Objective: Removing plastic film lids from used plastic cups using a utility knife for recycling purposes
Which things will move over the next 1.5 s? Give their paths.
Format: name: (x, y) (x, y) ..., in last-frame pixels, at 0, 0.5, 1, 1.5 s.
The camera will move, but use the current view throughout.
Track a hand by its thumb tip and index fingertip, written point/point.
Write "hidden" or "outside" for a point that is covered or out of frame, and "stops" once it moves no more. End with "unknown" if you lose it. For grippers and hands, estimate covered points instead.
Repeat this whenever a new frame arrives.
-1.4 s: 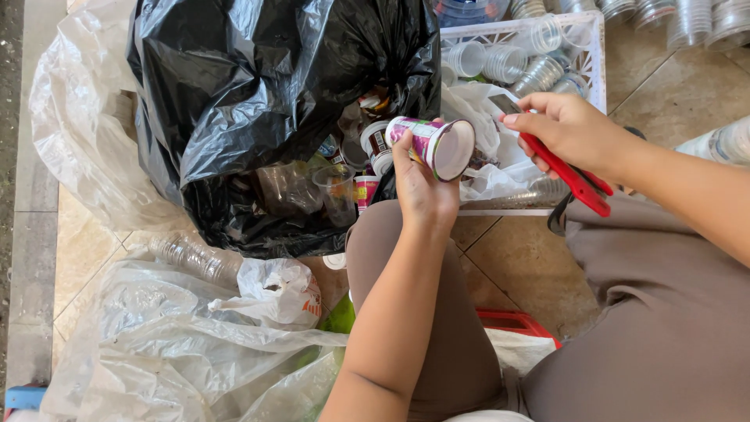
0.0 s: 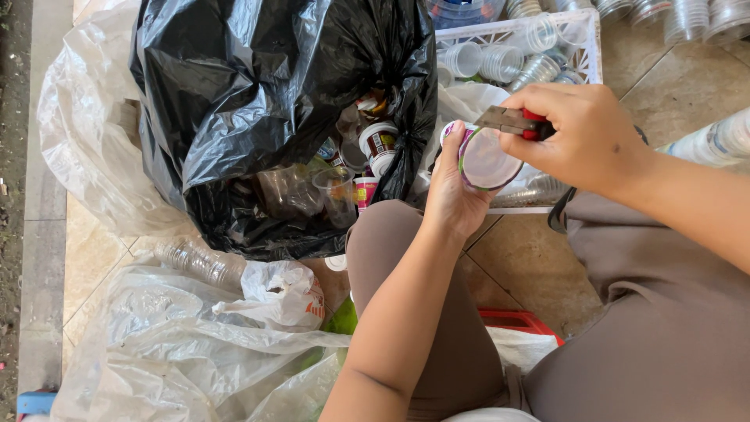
purple and white plastic cup: (480, 154) (482, 158) (476, 148) (450, 136)
red utility knife: (530, 124) (533, 130) (551, 109) (565, 152)
left hand: (455, 126)/(481, 129) (458, 129)/(462, 134) (451, 133)/(457, 126) (451, 147)/(441, 105)
right hand: (510, 133)/(508, 110) (517, 139)/(513, 114) (518, 118)/(525, 125) (510, 141)/(514, 151)

